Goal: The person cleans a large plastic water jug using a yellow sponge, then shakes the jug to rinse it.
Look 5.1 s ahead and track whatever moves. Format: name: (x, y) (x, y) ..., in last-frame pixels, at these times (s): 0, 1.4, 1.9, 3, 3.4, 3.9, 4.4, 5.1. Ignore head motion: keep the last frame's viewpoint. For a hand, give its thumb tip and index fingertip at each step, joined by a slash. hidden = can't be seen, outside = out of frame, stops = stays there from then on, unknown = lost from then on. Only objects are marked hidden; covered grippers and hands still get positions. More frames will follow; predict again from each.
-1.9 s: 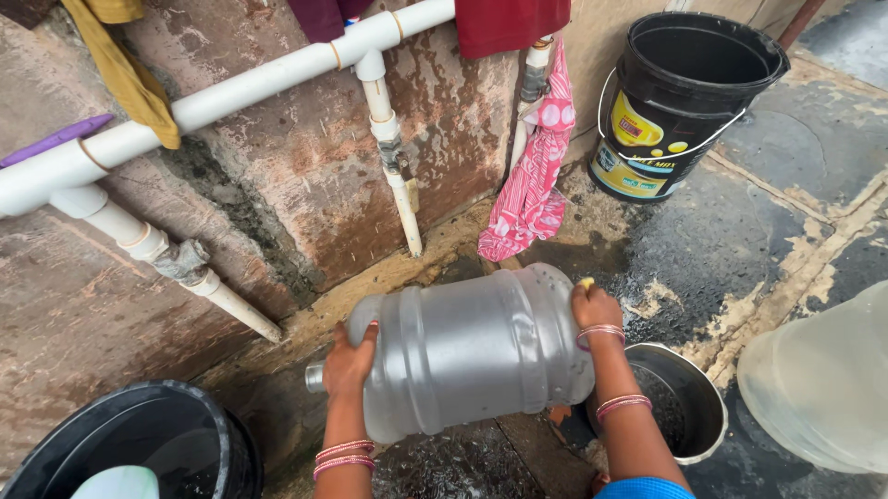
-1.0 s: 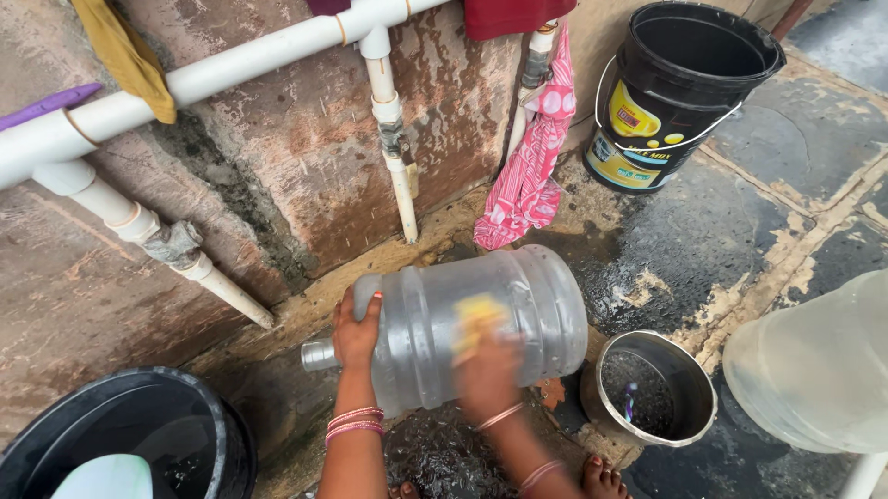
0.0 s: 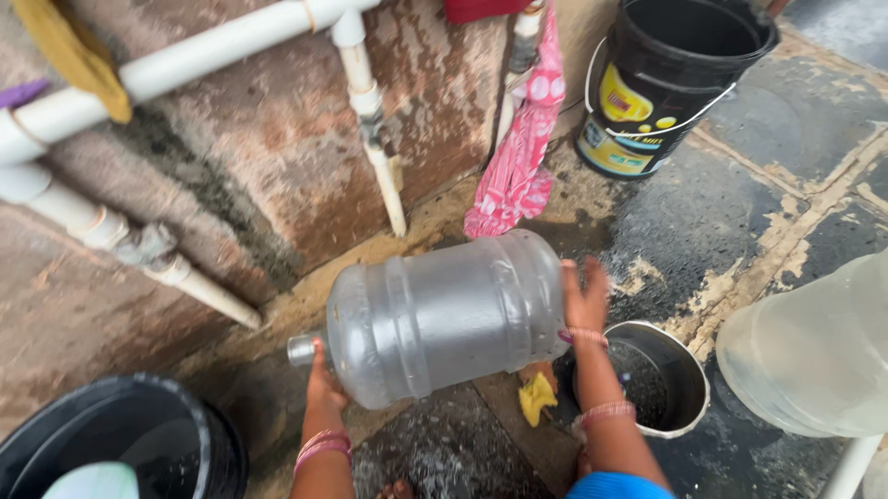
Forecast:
large clear plastic water jug: (444, 317) (795, 280) (481, 342) (508, 327) (624, 328) (570, 311) (514, 337) (527, 343)
left hand: (316, 340)/(334, 357) outside (267, 308)/(255, 240) (250, 219)/(235, 200) outside outside/(9, 406) (238, 346)/(194, 271) (260, 493)/(217, 408)

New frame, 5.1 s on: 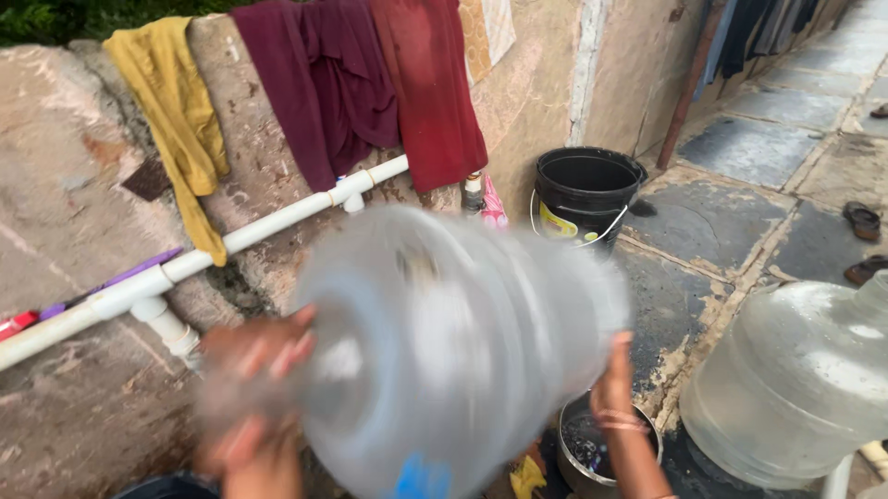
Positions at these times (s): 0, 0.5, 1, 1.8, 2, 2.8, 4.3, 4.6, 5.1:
large clear plastic water jug: (451, 349) (440, 373) (427, 400) (396, 342) (433, 354) (419, 398) (432, 344) (428, 359) (411, 392)
left hand: (310, 361)/(296, 326) (370, 340)/(348, 299) (424, 328)/(402, 290) (154, 390)/(205, 302) (260, 310)/(263, 280) (375, 323)/(360, 300) (292, 289)/(267, 258) (306, 349)/(287, 305) (344, 342)/(319, 295)
right hand: (612, 342)/(594, 337) (564, 369)/(537, 365) (536, 409)/(505, 397) (619, 355)/(555, 362) (607, 363)/(562, 360) (534, 404)/(507, 402) (581, 372)/(552, 366) (569, 373)/(539, 364) (532, 400)/(500, 395)

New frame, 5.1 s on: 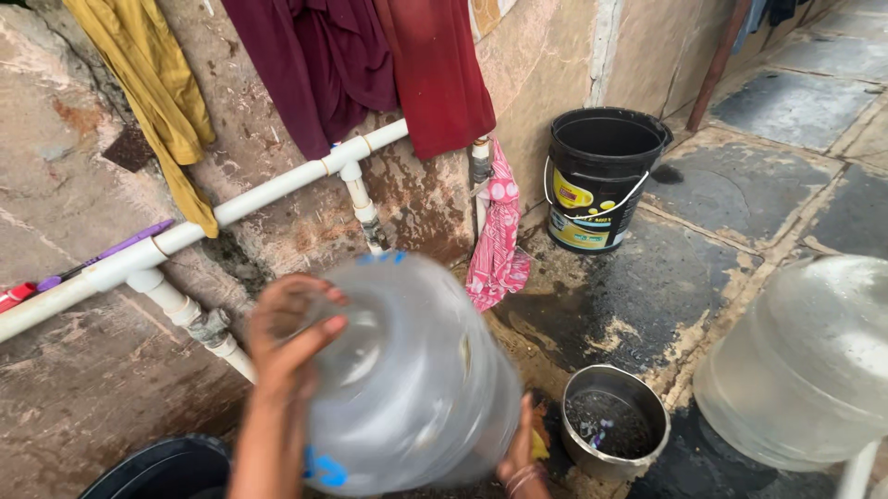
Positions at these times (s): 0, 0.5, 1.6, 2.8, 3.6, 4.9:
large clear plastic water jug: (409, 377) (415, 376) (414, 380) (410, 341) (458, 353) (478, 224)
left hand: (329, 329)/(304, 279) (381, 309)/(355, 273) (325, 292)/(305, 285) (333, 314)/(301, 286) (350, 402)/(325, 344) (252, 297)/(279, 286)
right hand: (538, 386)/(507, 379) (542, 378)/(518, 376) (554, 383)/(530, 381) (560, 376)/(521, 363) (549, 364)/(524, 351) (746, 251)/(709, 204)

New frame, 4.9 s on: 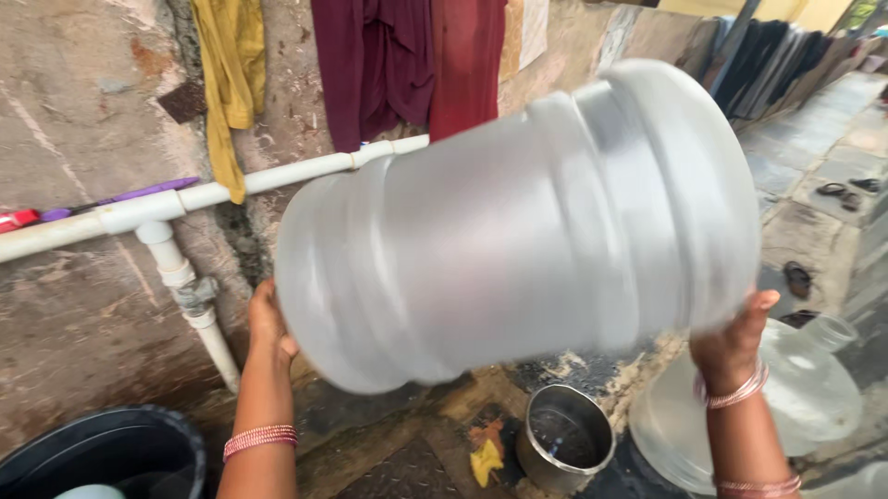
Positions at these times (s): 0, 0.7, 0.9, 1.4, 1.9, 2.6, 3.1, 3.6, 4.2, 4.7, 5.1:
large clear plastic water jug: (513, 236) (507, 354) (552, 240) (527, 337) (550, 257) (506, 387) (545, 270) (522, 340) (551, 270) (535, 337) (541, 301)
left hand: (273, 274)/(296, 268) (332, 327)/(344, 347) (295, 268)/(317, 272) (348, 321)/(361, 343) (328, 270)/(340, 259) (348, 327)/(347, 355) (337, 270)/(346, 266) (356, 312)/(363, 334) (336, 263)/(350, 266) (365, 304)/(368, 335) (355, 285)/(363, 287)
right hand: (739, 286)/(706, 247) (635, 319)/(648, 333) (738, 309)/(716, 280) (690, 323)/(668, 323) (744, 319)/(690, 304) (643, 338)/(643, 350) (755, 331)/(702, 309) (709, 327)/(674, 329) (767, 328)/(709, 300) (712, 328)/(679, 320) (699, 330)/(687, 324)

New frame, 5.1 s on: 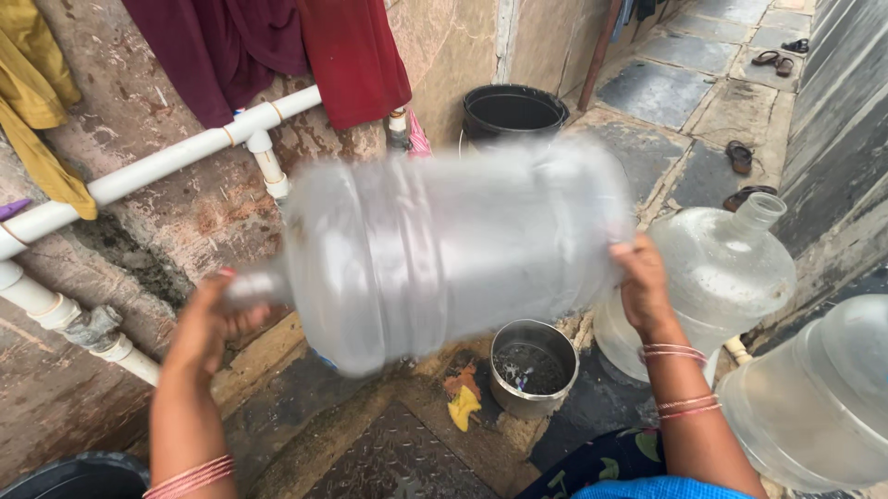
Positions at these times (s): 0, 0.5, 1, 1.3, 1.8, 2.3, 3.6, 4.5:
large clear plastic water jug: (447, 252) (462, 241) (441, 319) (455, 204) (442, 286) (453, 202) (454, 241) (424, 222)
left hand: (232, 280)/(248, 278) (188, 260)/(229, 252) (169, 262)/(246, 276) (87, 294)/(154, 257) (242, 292)/(265, 314) (195, 285)/(191, 248) (192, 260)/(196, 262) (189, 266)/(202, 256)
right hand: (610, 247)/(603, 243) (677, 241)/(626, 222) (560, 268)/(554, 278) (677, 231)/(655, 217) (626, 244)/(596, 237) (689, 231)/(649, 217) (678, 239)/(611, 215) (658, 235)/(613, 217)

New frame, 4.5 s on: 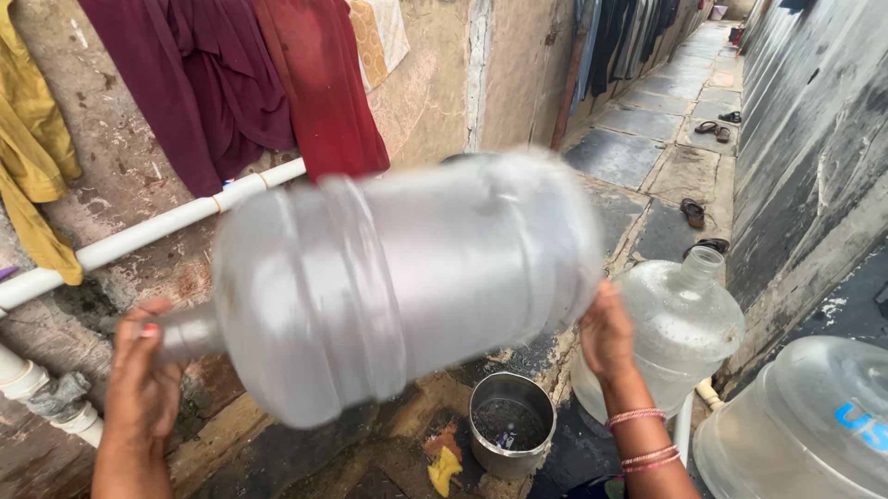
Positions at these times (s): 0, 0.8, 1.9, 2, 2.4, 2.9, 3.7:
large clear plastic water jug: (400, 284) (421, 416) (421, 350) (424, 356) (425, 277) (408, 301) (436, 294)
left hand: (172, 333)/(185, 322) (243, 407)/(245, 442) (241, 394)/(260, 403) (242, 391)/(259, 403) (184, 327)/(200, 330) (187, 333)/(211, 338) (197, 323)/(185, 300)
right hand: (612, 291)/(573, 274) (530, 332)/(550, 350) (537, 300)/(574, 268) (525, 298)/(563, 276) (574, 288)/(600, 251) (588, 277)/(556, 274) (611, 290)/(575, 274)

